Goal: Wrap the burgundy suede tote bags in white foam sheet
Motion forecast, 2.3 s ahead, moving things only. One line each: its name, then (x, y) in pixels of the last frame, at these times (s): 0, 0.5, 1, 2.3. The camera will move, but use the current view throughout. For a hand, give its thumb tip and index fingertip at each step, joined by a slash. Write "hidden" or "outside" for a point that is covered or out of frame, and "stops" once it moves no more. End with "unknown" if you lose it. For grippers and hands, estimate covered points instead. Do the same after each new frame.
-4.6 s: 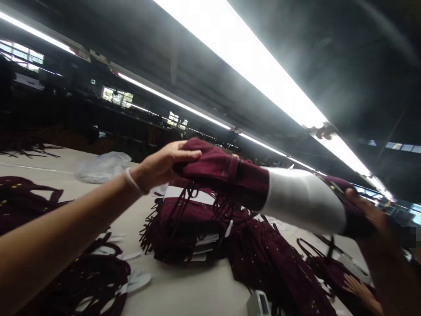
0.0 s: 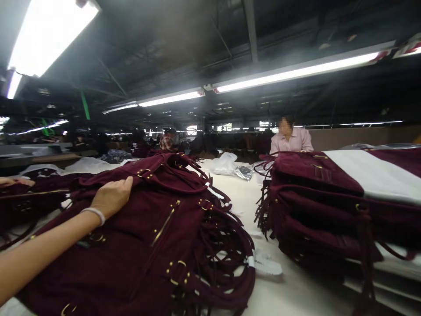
burgundy suede tote bag with gold buckles: (125, 241) outside hidden hidden
left hand: (130, 188)/(132, 182) outside/(21, 35) unknown

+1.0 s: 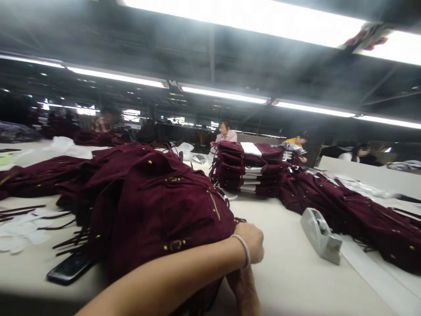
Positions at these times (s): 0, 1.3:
burgundy suede tote bag with gold buckles: (171, 219) (230, 250)
left hand: (262, 249)/(257, 242) (192, 249)/(186, 227)
right hand: (237, 239)/(229, 223) (259, 238)/(257, 223)

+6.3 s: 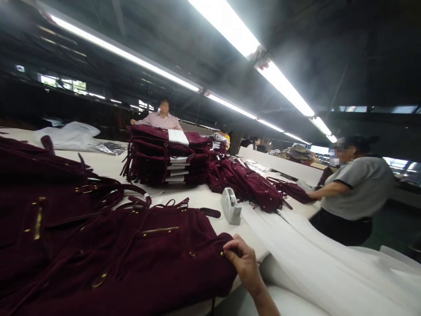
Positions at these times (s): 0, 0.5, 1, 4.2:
burgundy suede tote bag with gold buckles: (148, 255) (136, 274) (130, 278) (149, 251)
right hand: (222, 252)/(221, 253) (220, 249)/(215, 246) (208, 297)/(205, 266) (211, 293)/(212, 304)

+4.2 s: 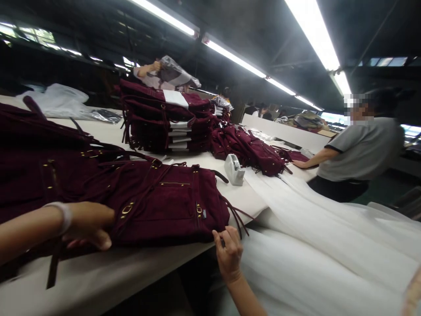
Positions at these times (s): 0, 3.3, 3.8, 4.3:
left hand: (125, 228)/(86, 241) (120, 205)/(130, 195) unknown
right hand: (217, 232)/(218, 239) (198, 190)/(202, 184) (195, 189)/(201, 181) (197, 189)/(200, 181)

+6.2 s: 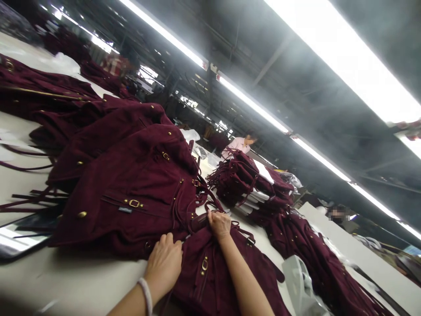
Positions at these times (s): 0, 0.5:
left hand: (178, 249)/(180, 254) (191, 267)/(184, 270)
right hand: (211, 211)/(212, 220) (216, 227)/(212, 223)

